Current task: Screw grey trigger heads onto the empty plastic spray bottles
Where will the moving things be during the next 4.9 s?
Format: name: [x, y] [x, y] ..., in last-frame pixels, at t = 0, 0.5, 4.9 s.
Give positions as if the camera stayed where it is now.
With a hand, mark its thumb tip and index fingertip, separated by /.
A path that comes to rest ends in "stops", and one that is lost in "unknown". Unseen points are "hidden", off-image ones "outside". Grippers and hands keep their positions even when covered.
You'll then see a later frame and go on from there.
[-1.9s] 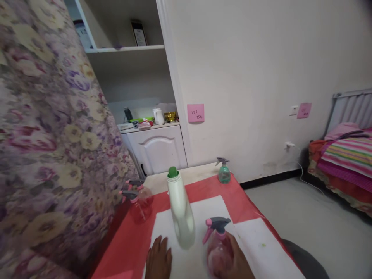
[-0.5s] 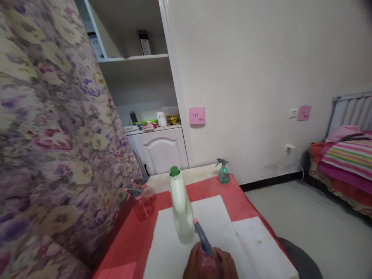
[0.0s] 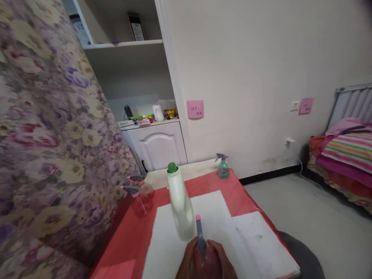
translucent pink spray bottle: hidden [209, 266] [209, 247]
grey trigger head with pink nozzle: hidden [201, 238] [199, 226]

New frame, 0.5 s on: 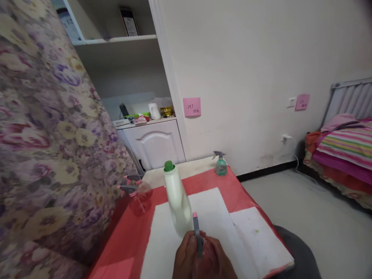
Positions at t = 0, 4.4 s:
translucent pink spray bottle: [205, 262] [206, 244]
grey trigger head with pink nozzle: [198, 235] [196, 223]
right hand: [201, 254]/[201, 238] [195, 238]/[200, 237]

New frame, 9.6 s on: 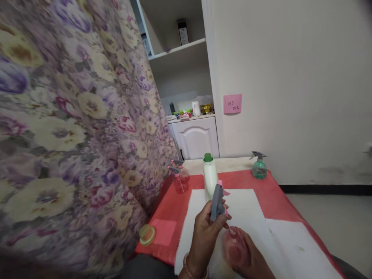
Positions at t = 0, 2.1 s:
translucent pink spray bottle: [235, 248] [239, 206]
right hand: [234, 247]/[236, 230] [236, 214]/[240, 191]

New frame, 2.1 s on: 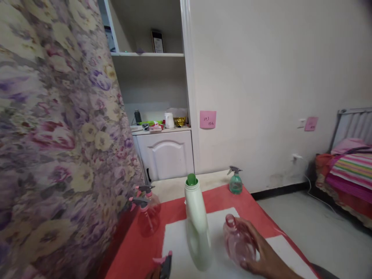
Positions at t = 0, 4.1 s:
translucent pink spray bottle: [239, 244] [207, 167]
right hand: [240, 259]/[235, 221] [222, 169]/[202, 160]

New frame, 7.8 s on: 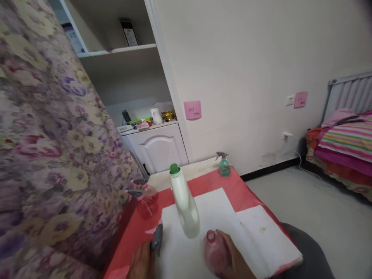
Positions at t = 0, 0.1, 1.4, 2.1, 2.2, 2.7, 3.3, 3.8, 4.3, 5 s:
translucent pink spray bottle: [216, 253] [216, 253] hidden [219, 253] [219, 253] [219, 253] [219, 255] [216, 259] [217, 262] [217, 259]
grey trigger head with pink nozzle: hidden [157, 236] [204, 227] [207, 228] stops

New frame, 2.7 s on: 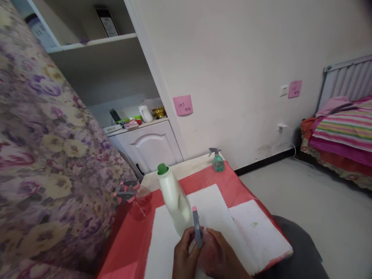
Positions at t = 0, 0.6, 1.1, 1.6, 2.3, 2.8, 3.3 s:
translucent pink spray bottle: [209, 253] [206, 258] [203, 263] stops
left hand: [204, 238]/[201, 232] [202, 242]/[200, 233] [190, 241]/[193, 231] [199, 230]/[199, 232] [198, 231]/[199, 232] [198, 233]/[201, 235] [197, 233]/[200, 235]
right hand: [204, 270]/[205, 231] [202, 243]/[195, 233] [201, 241]/[198, 241] [201, 240]/[198, 241] [196, 241]/[197, 241] [198, 237]/[202, 240] [198, 237]/[201, 236]

